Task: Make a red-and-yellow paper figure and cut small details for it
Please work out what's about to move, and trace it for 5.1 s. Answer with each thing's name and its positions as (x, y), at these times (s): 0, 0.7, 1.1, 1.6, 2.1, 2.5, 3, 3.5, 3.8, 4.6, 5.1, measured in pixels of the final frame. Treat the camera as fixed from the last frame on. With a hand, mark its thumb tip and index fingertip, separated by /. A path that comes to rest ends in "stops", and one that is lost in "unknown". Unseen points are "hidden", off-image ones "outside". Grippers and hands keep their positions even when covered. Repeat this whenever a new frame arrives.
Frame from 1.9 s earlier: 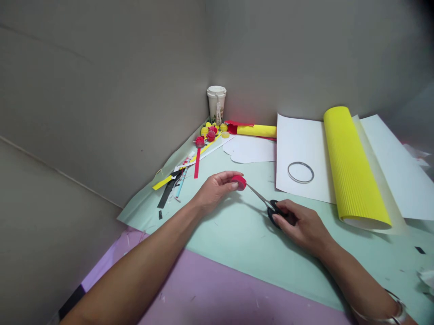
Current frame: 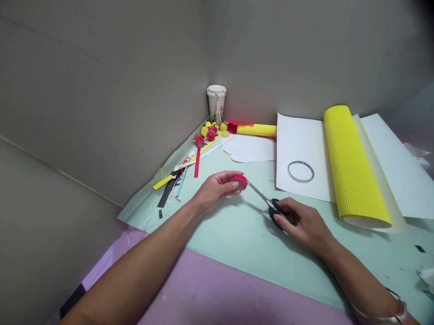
black-handled scissors: (269, 202) (273, 198) (269, 203) (269, 201) (290, 186) stops
red paper coil: (239, 181) (239, 181) (239, 182) (239, 182) (242, 184) (252, 195) (257, 200) (259, 201) (258, 201) (260, 205) (260, 204)
left hand: (241, 185)/(242, 175) (240, 184)/(240, 174) (241, 185)/(242, 175) (240, 185)/(241, 175) (241, 184)/(245, 176) (254, 196)/(255, 187) (262, 211)/(261, 194) (263, 212)/(262, 195) stops
right hand: (276, 216)/(277, 212) (278, 212)/(281, 210) (276, 216)/(277, 212) (277, 214)/(281, 212) (294, 196)/(299, 192) (283, 202)/(280, 190) (270, 213)/(265, 198) (268, 215)/(267, 195) (276, 208)/(276, 201) (270, 212)/(270, 193) (268, 214)/(270, 191)

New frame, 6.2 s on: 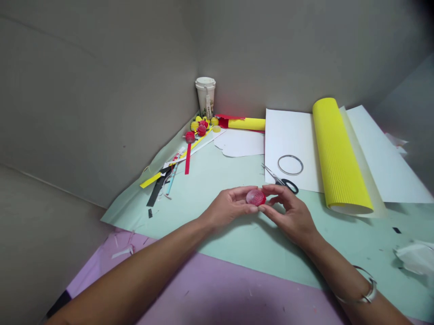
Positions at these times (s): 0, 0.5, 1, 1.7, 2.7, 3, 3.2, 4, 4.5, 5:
red paper coil: (256, 198) (254, 197) (254, 198) (254, 197) (253, 197) (252, 194) (250, 191) (250, 191) (249, 191) (255, 202)
left hand: (260, 210)/(259, 188) (256, 198)/(256, 187) (257, 199)/(256, 188) (262, 208)/(256, 190) (262, 204)/(256, 189) (261, 202)/(255, 186) (259, 199)/(252, 182) (258, 201)/(251, 181) (257, 201)/(250, 180) (261, 207)/(261, 193)
right hand: (260, 206)/(263, 190) (269, 202)/(265, 193) (268, 203)/(262, 199) (269, 203)/(263, 201) (270, 203)/(263, 200) (269, 208)/(260, 196) (267, 209)/(259, 192) (275, 203)/(273, 181) (271, 205)/(270, 180) (265, 197)/(262, 186)

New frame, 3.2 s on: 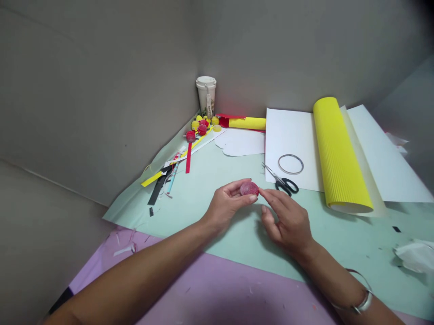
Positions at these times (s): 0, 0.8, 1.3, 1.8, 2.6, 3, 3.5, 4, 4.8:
red paper coil: (250, 190) (250, 189) (249, 189) (255, 201) (222, 180) (227, 182) (208, 169) (232, 186) (236, 188)
yellow paper coil: (217, 128) (217, 128) (217, 128) (217, 128) (217, 128) (214, 132) (238, 178) (237, 185) (236, 195)
left hand: (258, 198)/(251, 181) (257, 200)/(251, 180) (257, 200)/(250, 179) (260, 205)/(261, 191) (231, 180)/(228, 175) (234, 190)/(229, 177) (219, 176)/(212, 165) (237, 195)/(233, 180) (238, 197)/(235, 178)
right hand: (267, 207)/(258, 191) (274, 201)/(273, 180) (271, 203)/(270, 179) (264, 196)/(262, 185) (214, 131)/(219, 125) (209, 131)/(213, 126) (234, 176)/(237, 162) (243, 199)/(241, 176) (238, 196)/(240, 175)

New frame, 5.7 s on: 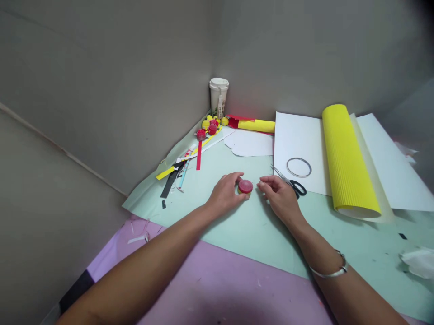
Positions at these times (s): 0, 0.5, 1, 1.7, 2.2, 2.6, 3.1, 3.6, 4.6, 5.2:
red paper coil: (245, 186) (245, 184) (244, 184) (245, 184) (245, 184) (242, 183) (242, 182) (245, 186) (236, 164) (223, 145)
left hand: (248, 196)/(245, 175) (249, 196)/(244, 172) (248, 194)/(245, 173) (248, 196)/(243, 172) (247, 193)/(244, 172) (246, 194)/(240, 171) (245, 192)/(243, 173) (249, 192)/(247, 175) (241, 171)/(234, 155) (227, 148)/(222, 138)
right hand: (261, 182)/(260, 181) (267, 177)/(266, 190) (252, 190)/(252, 176) (268, 178)/(268, 187) (254, 190)/(253, 179) (258, 187)/(257, 179) (257, 187)/(256, 178) (251, 191)/(244, 183) (259, 183)/(257, 177) (257, 184)/(255, 178)

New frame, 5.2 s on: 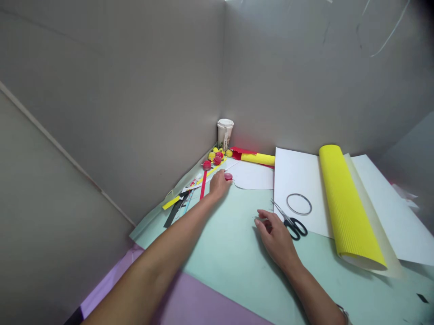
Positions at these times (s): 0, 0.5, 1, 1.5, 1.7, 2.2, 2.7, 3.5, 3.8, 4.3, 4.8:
red paper coil: (229, 177) (226, 176) (226, 176) (226, 176) (226, 176) (226, 176) (226, 176) (228, 175) (229, 176) (255, 214) (252, 220)
left hand: (232, 179)/(227, 170) (266, 208)/(257, 207) (268, 221)/(251, 230) (268, 220)/(253, 228) (269, 220)/(253, 229) (268, 219)/(260, 234) (268, 214)/(256, 230) (233, 178)/(227, 168) (231, 182)/(225, 169) (262, 225)/(257, 201) (253, 230)/(254, 209)
right hand: (259, 220)/(257, 212) (263, 216)/(265, 229) (261, 220)/(262, 230) (262, 219)/(262, 230) (262, 217)/(260, 228) (263, 217)/(260, 226) (263, 218)/(263, 226) (258, 216)/(267, 232) (256, 218)/(265, 232) (270, 214)/(270, 215) (255, 228)/(254, 213)

